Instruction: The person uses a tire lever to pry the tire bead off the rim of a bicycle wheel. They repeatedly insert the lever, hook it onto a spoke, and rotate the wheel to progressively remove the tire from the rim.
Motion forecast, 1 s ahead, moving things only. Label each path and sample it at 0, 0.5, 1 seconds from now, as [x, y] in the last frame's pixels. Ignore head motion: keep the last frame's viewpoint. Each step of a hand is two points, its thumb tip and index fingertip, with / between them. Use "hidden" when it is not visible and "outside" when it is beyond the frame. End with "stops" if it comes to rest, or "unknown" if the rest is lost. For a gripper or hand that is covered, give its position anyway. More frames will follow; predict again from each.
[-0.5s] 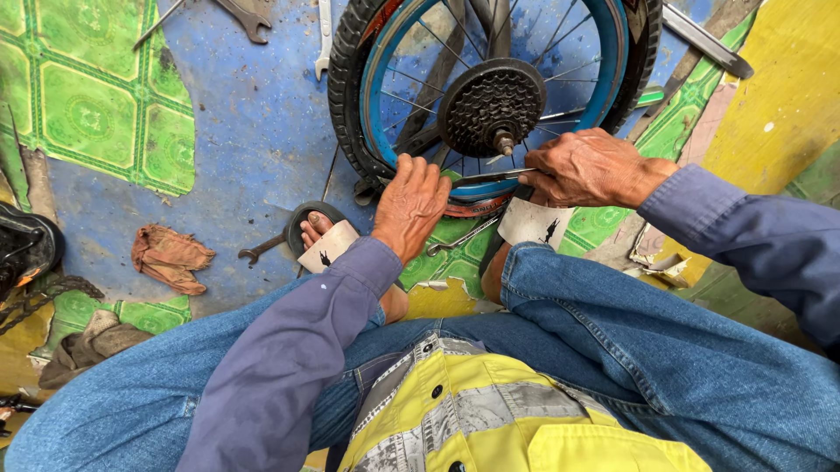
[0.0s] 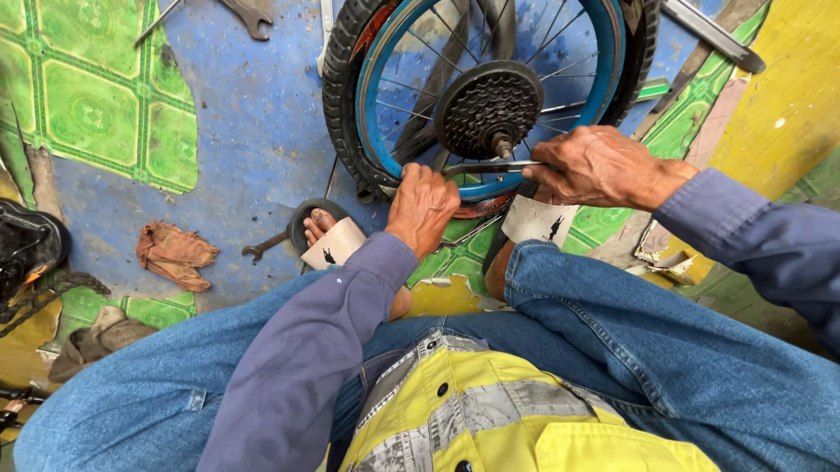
metal tire lever: [496, 167] [464, 163] [461, 170]
left hand: [438, 209]/[437, 197] [426, 221]/[435, 197] [331, 111]/[342, 113]
right hand: [527, 176]/[551, 175] [502, 173]/[522, 165] [495, 181]/[504, 176]

